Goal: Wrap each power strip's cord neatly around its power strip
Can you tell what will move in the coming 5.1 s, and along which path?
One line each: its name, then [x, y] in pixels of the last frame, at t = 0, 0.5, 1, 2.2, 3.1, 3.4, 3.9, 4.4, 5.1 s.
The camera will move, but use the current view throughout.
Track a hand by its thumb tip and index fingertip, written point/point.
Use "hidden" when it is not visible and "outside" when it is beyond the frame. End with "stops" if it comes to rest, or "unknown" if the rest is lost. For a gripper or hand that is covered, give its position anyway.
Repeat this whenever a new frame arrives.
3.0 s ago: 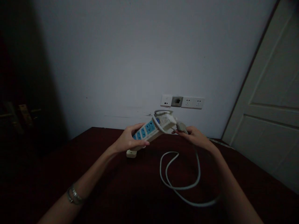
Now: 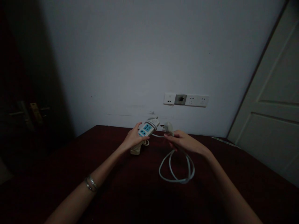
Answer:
white power strip with blue sockets and grey cord: [148, 128] [155, 141] [173, 172] [125, 120] [141, 128] [136, 124] [145, 127] [142, 125] [170, 164]
left hand: [148, 138]/[143, 124] [147, 149]/[150, 135] [160, 174]/[168, 162] [125, 126]/[123, 115] [132, 135]/[147, 129] [133, 129]/[141, 123] [143, 136]/[145, 122] [142, 135]/[140, 121] [159, 170]/[170, 151]
right hand: [164, 136]/[172, 146] [159, 144]/[165, 151] [161, 141]/[170, 153] [255, 119]/[255, 128] [156, 138]/[151, 138] [152, 142]/[151, 148] [163, 145]/[165, 154] [181, 145]/[181, 152] [182, 144]/[178, 148]

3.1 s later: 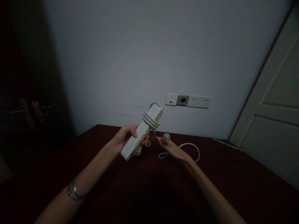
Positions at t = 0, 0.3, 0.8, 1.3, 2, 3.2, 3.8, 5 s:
white power strip with blue sockets and grey cord: [144, 129] [139, 125] [148, 128] [145, 126] [173, 167] [174, 160] [164, 153] [169, 152]
left hand: [135, 136]/[150, 130] [135, 130]/[143, 124] [146, 137]/[147, 123] [145, 136]/[142, 122] [161, 172]/[172, 154] [162, 170]/[170, 147] [153, 161]/[161, 139] [159, 164]/[168, 134]
right hand: [159, 139]/[153, 139] [155, 144]/[153, 150] [165, 146]/[168, 156] [185, 148]/[184, 154] [186, 147]/[182, 151] [177, 136]/[176, 140] [170, 133]/[166, 138] [171, 126]/[171, 136]

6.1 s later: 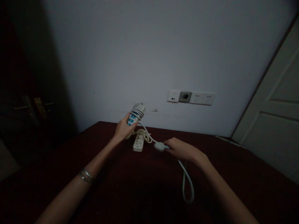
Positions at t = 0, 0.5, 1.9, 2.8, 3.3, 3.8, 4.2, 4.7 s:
white power strip with blue sockets and grey cord: [135, 116] [153, 140] [137, 122] [145, 134] [162, 158] [183, 186] [176, 167] [165, 141]
left hand: [138, 123]/[132, 113] [147, 149]/[154, 132] [141, 126]/[137, 118] [146, 134]/[147, 136] [155, 167]/[160, 157] [163, 195]/[174, 173] [159, 178]/[164, 151] [155, 154]/[159, 131]
right hand: [166, 149]/[167, 154] [183, 150]/[169, 151] [166, 153]/[164, 155] [163, 181]/[169, 183] [180, 158]/[188, 164] [181, 154]/[183, 155] [171, 146]/[172, 147] [162, 138]/[160, 139]

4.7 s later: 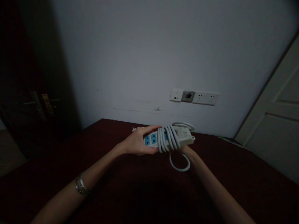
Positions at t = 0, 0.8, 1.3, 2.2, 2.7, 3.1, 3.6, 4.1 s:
white power strip with blue sockets and grey cord: [167, 138] [138, 121] [150, 134] outside [200, 194] [175, 146] [166, 137] [171, 140]
left hand: [157, 150]/[162, 128] [140, 122]/[137, 118] [149, 140]/[148, 127] outside/[205, 195] [177, 206]/[193, 170] [172, 161]/[169, 138] [166, 149]/[161, 132] [167, 149]/[161, 129]
right hand: [164, 135]/[162, 136] [158, 170]/[164, 176] [173, 155]/[176, 165] [201, 112]/[201, 121] [179, 124]/[180, 129] [182, 123]/[180, 131] [173, 128]/[175, 125] [180, 128]/[182, 126]

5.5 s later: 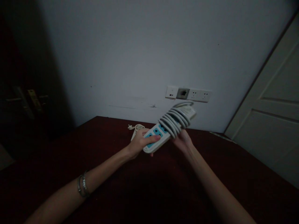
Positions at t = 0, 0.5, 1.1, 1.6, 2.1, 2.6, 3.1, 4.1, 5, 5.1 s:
white power strip with blue sockets and grey cord: [169, 128] [142, 122] [153, 129] [154, 131] [155, 126] [156, 123] [157, 118] [159, 121] [166, 117] [166, 117]
left hand: [160, 137]/[159, 140] [141, 124]/[143, 128] [153, 136]/[148, 136] [152, 139]/[147, 136] [149, 136]/[146, 131] [154, 137]/[155, 128] [152, 134]/[152, 120] [156, 140]/[152, 126] [156, 143]/[154, 121] [156, 149]/[154, 122]

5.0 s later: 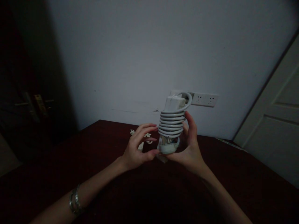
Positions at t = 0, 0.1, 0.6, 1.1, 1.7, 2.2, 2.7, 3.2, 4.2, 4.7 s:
white power strip with blue sockets and grey cord: [171, 126] [171, 126] [170, 127] [169, 130] [171, 132] [163, 134] [162, 134] [161, 135] [165, 136] [165, 134]
left hand: [160, 155]/[158, 130] [161, 162]/[158, 131] [162, 158]/[160, 134] [160, 155]/[159, 135] [162, 154]/[161, 134] [155, 142]/[156, 138] [153, 142]/[155, 138] [152, 146]/[153, 139] [154, 146]/[156, 140] [156, 162]/[156, 122]
right hand: [161, 151]/[185, 112] [160, 152]/[185, 112] [162, 153]/[181, 114] [164, 153]/[174, 116] [165, 150]/[172, 119] [164, 155]/[172, 122] [159, 160]/[167, 124] [155, 160]/[161, 124] [156, 156]/[165, 125] [157, 154]/[167, 126]

